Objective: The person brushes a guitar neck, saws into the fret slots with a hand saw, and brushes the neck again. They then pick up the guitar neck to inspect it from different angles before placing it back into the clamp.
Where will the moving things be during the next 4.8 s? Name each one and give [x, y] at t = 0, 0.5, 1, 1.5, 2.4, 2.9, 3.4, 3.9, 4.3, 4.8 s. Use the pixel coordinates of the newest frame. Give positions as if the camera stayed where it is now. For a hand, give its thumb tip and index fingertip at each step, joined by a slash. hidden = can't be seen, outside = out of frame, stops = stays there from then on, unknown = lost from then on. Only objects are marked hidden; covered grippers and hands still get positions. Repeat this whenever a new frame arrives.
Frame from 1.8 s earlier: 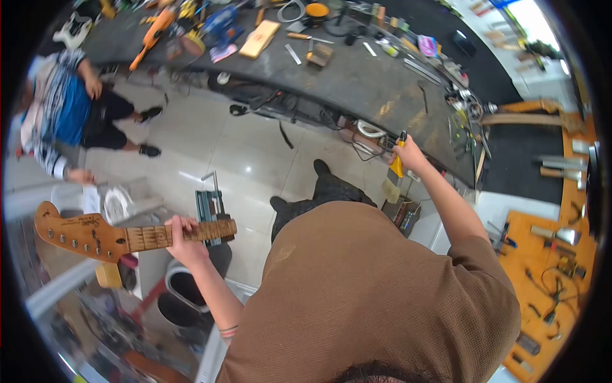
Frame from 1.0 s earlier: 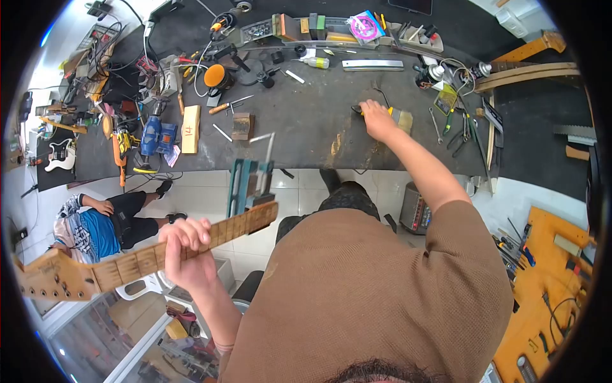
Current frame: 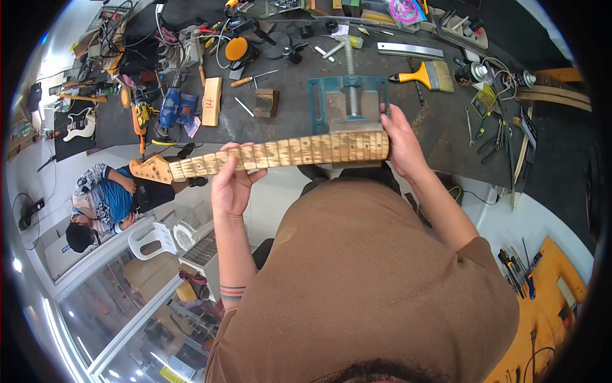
wooden guitar neck: [263, 155] [237, 174] [232, 211] [241, 216] [219, 214] [170, 266] [172, 287] [175, 287] [175, 286] [176, 278]
teal metal vise: [348, 107] [389, 102] [415, 152] [408, 132] [327, 126] [263, 255] [237, 287] [247, 288] [256, 288] [267, 284]
left hand: [230, 155]/[236, 141] [232, 195]/[225, 168] [239, 223]/[231, 202] [245, 246]/[237, 220] [229, 256]/[200, 207] [165, 303]/[156, 271] [164, 315]/[160, 292] [173, 317]/[163, 298] [175, 325]/[166, 300] [181, 324]/[168, 299]
right hand: [383, 112]/[375, 105] [453, 106]/[432, 90] [455, 133]/[444, 118] [473, 112]/[454, 89] [395, 96]/[383, 84] [308, 180]/[303, 186] [278, 227]/[276, 231] [293, 216]/[287, 225] [303, 214]/[298, 219] [321, 207]/[315, 212]

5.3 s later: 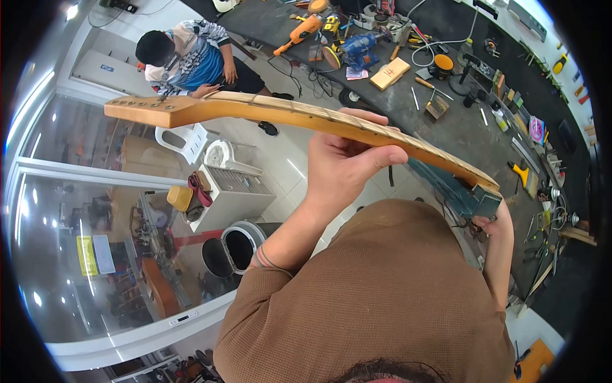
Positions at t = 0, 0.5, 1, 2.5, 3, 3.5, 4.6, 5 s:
wooden guitar neck: [320, 120] [310, 115] [312, 113] [352, 131] [353, 133] [424, 155] [461, 152] [460, 151]
teal metal vise: [464, 192] [458, 194] [454, 183] [458, 169] [461, 172] [483, 196] [492, 185] [492, 185]
left hand: [402, 149]/[384, 118] [397, 152]/[383, 118] [392, 146]/[378, 110] [383, 149]/[377, 120] [382, 152]/[382, 122] [439, 148]/[443, 153] [466, 147]/[466, 154] [467, 146]/[467, 153]
right hand: [482, 187]/[475, 187] [476, 184]/[468, 186] [478, 182]/[471, 181] [483, 179]/[480, 162] [483, 180]/[479, 164] [496, 207]/[491, 205] [511, 191]/[511, 198] [512, 191]/[512, 196]

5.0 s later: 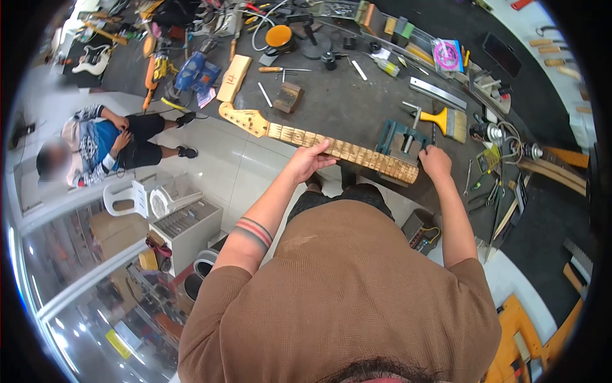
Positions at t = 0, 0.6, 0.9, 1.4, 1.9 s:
wooden guitar neck: [320, 145] [313, 137] [303, 128] [305, 124] [325, 132]
small dark wooden block: [288, 98] [288, 98] [288, 99] [293, 109] [293, 119]
left hand: [326, 138]/[333, 141] [325, 141]/[332, 143] [322, 138]/[332, 137] [321, 132]/[328, 135] [285, 134]/[299, 99]
right hand: [424, 149]/[428, 153] [336, 100]/[323, 86] [296, 90]/[277, 87] [312, 104]/[293, 94] [384, 176]/[401, 142]

